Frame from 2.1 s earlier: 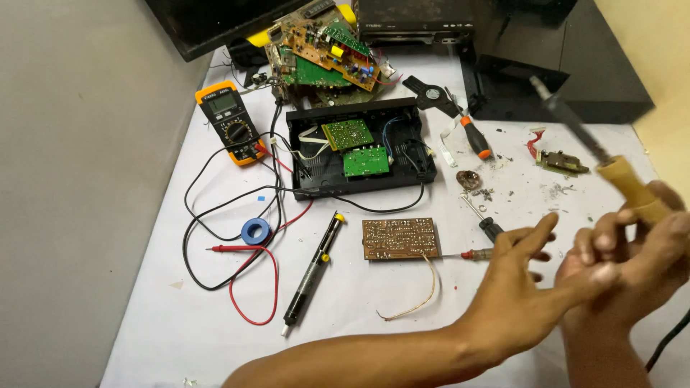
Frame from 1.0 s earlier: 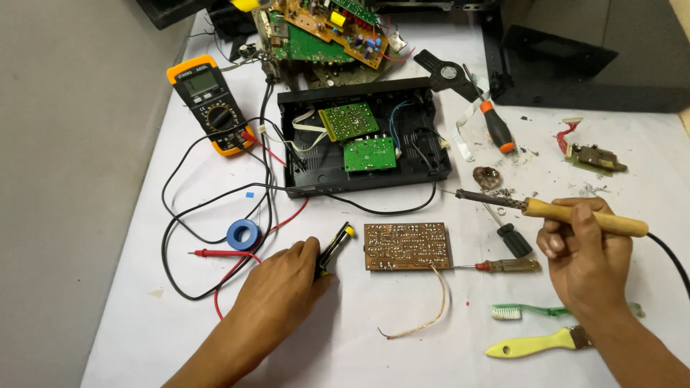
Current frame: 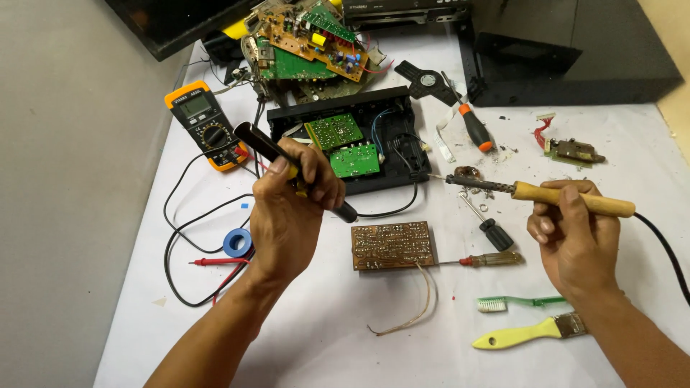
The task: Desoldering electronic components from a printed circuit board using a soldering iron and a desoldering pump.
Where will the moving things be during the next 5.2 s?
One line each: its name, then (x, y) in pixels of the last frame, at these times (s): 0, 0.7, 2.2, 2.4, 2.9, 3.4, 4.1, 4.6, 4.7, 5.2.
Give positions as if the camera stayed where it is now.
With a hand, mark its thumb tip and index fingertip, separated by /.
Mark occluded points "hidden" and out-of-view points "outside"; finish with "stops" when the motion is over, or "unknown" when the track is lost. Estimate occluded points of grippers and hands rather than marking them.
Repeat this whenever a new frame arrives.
wooden-handled soldering iron: (524, 191) (524, 191) (525, 189) (526, 188) (531, 185) (541, 182) (547, 178) (601, 174) (548, 214) (509, 233)
black and yellow desoldering pump: (299, 178) (248, 186) (267, 180) (258, 197) (262, 196) (288, 195) (249, 203) (261, 185) (263, 181) (300, 195)
left hand: (288, 161)/(306, 179) (237, 165)/(254, 167) (261, 175)/(280, 151) (200, 166)/(269, 195) (259, 181)/(278, 201) (296, 189)/(311, 172) (238, 176)/(257, 210) (247, 166)/(251, 161) (238, 162)/(245, 152) (285, 180)/(290, 193)
right hand: (568, 187)/(549, 193) (566, 186)/(548, 193) (568, 185)/(555, 193) (568, 185)/(556, 193) (572, 183)/(568, 196) (586, 178)/(580, 192) (597, 174)/(581, 180) (647, 183)/(627, 183) (601, 217)/(585, 213) (552, 239)/(538, 231)

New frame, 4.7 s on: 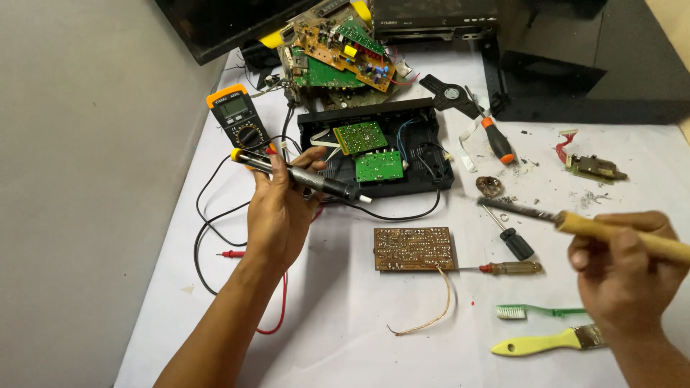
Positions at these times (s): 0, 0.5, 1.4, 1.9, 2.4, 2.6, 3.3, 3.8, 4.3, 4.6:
wooden-handled soldering iron: (569, 222) (530, 239) (526, 242) (522, 243) (560, 230) (566, 224) (566, 218) stops
black and yellow desoldering pump: (299, 176) (333, 190) (339, 193) (339, 192) (308, 176) (288, 171) (259, 165) (256, 185) (269, 171) (276, 173)
left hand: (275, 157)/(280, 150) (318, 177)/(320, 190) (324, 177)/(322, 192) (324, 177)/(319, 194) (289, 163)/(289, 168) (276, 160)/(270, 157) (265, 161)/(251, 135) (219, 146)/(256, 190) (260, 163)/(272, 141) (285, 163)/(281, 143)
right hand: (623, 226)/(606, 223) (573, 245)/(559, 238) (569, 249)/(556, 242) (565, 252)/(553, 243) (616, 238)/(596, 234) (624, 229)/(601, 229) (620, 219)/(600, 222) stops

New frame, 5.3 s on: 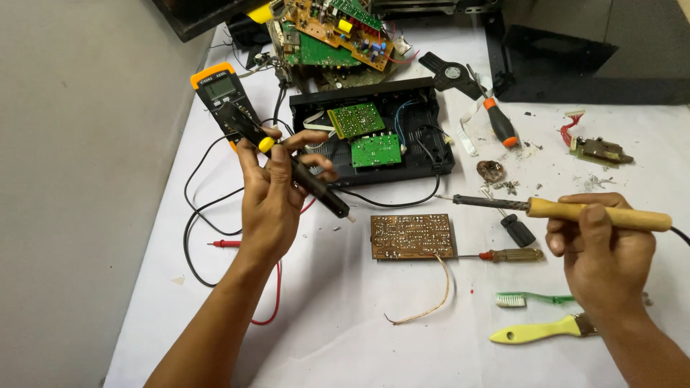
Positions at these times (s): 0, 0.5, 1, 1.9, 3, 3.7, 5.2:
wooden-handled soldering iron: (541, 208) (503, 229) (499, 233) (498, 239) (514, 233) (502, 234) outside
black and yellow desoldering pump: (289, 165) (309, 184) (310, 189) (313, 193) (315, 193) stops
left hand: (279, 148)/(281, 143) (306, 180)/(297, 171) (307, 184)/(297, 175) (311, 188)/(301, 177) (311, 186)/(300, 176) (312, 187)/(301, 177) (314, 188)/(302, 171)
right hand: (592, 202)/(568, 207) (538, 222)/(529, 225) (532, 226)/(526, 228) (529, 233)/(523, 233) (550, 231)/(545, 226) (532, 230)/(525, 228) outside

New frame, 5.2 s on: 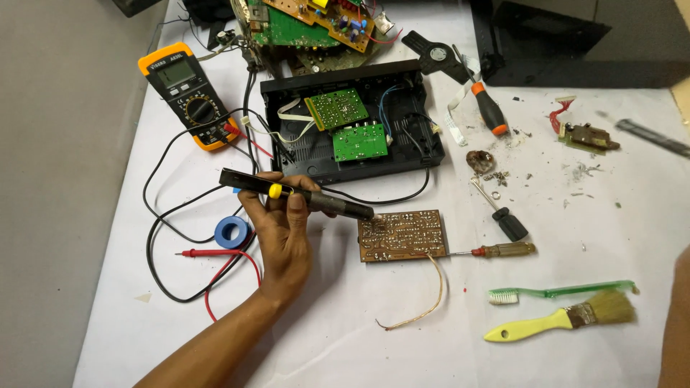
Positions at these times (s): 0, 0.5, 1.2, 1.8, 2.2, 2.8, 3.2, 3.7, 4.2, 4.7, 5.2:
wooden-handled soldering iron: (668, 143) (503, 217) stops
black and yellow desoldering pump: (299, 195) (300, 194) (317, 184) (332, 173) (338, 173) (346, 177) (355, 176) (371, 177) stops
left hand: (295, 195)/(279, 175) (295, 195)/(282, 190) (316, 185)/(309, 175) (340, 178)/(329, 162) (346, 179)/(335, 163) (357, 184)/(345, 166) (372, 186)/(359, 163) (392, 194)/(376, 164) stops
right hand: outside/(682, 176) (539, 210)/(527, 213) stops

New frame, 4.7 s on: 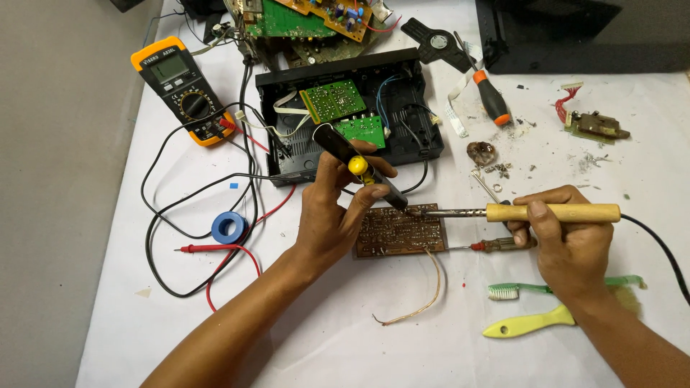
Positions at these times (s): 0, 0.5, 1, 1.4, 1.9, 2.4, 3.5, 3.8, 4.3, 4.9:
wooden-handled soldering iron: (502, 212) (503, 212) (501, 212) (504, 212) (504, 211) (503, 211) (502, 210) (502, 210) (502, 211) (518, 208)
black and yellow desoldering pump: (362, 169) (363, 169) (361, 168) (360, 167) (359, 166) (359, 166) (360, 167) (362, 168) (363, 168) (326, 157)
left hand: (384, 184)/(369, 153) (384, 184)/(369, 150) (383, 183)/(368, 150) (381, 182)/(366, 147) (379, 180)/(365, 146) (380, 180)/(364, 145) (381, 181)/(366, 146) (381, 182)/(367, 148) (383, 183)/(369, 151) (334, 160)/(325, 143)
right hand: (534, 200)/(525, 211) (535, 200)/(525, 209) (533, 200)/(523, 209) (535, 200)/(527, 210) (536, 199)/(527, 208) (534, 199)/(525, 206) (534, 198)/(524, 207) (533, 199)/(524, 207) (534, 199)/(524, 208) (558, 197)/(545, 206)

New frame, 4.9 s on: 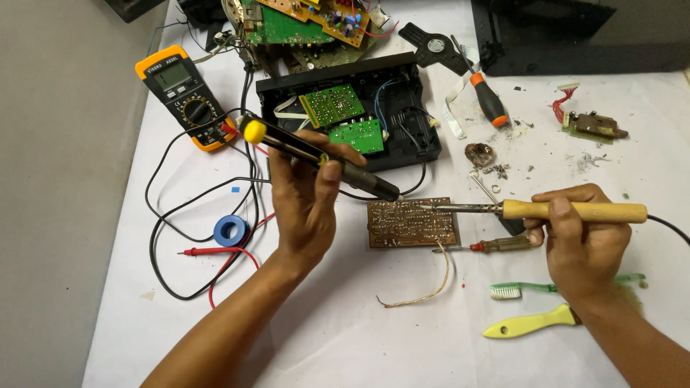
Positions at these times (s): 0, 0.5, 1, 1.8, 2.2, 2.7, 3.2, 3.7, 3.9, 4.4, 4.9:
wooden-handled soldering iron: (517, 209) (528, 202) (536, 197) (532, 198) (528, 197) (527, 199) stops
black and yellow desoldering pump: (325, 161) (308, 144) (367, 227) (319, 177) (285, 156) (280, 136) (282, 134) (268, 142) (254, 155) (274, 133) (255, 152)
brown circuit board with wire: (412, 223) (412, 223) (415, 224) (390, 237) stops
left hand: (332, 163)/(324, 147) (314, 144)/(315, 118) (399, 264)/(385, 218) (305, 143)/(333, 177) (287, 145)/(299, 165) (286, 125)/(291, 120) (288, 119)/(299, 98) (225, 113)/(278, 141) (204, 104)/(264, 169) (287, 134)/(299, 126) (209, 110)/(266, 167)
right hand: (557, 198)/(544, 208) (571, 190)/(555, 202) (583, 186)/(565, 196) (576, 187)/(561, 198) (574, 186)/(557, 195) (572, 187)/(555, 196) (571, 187)/(554, 196) stops

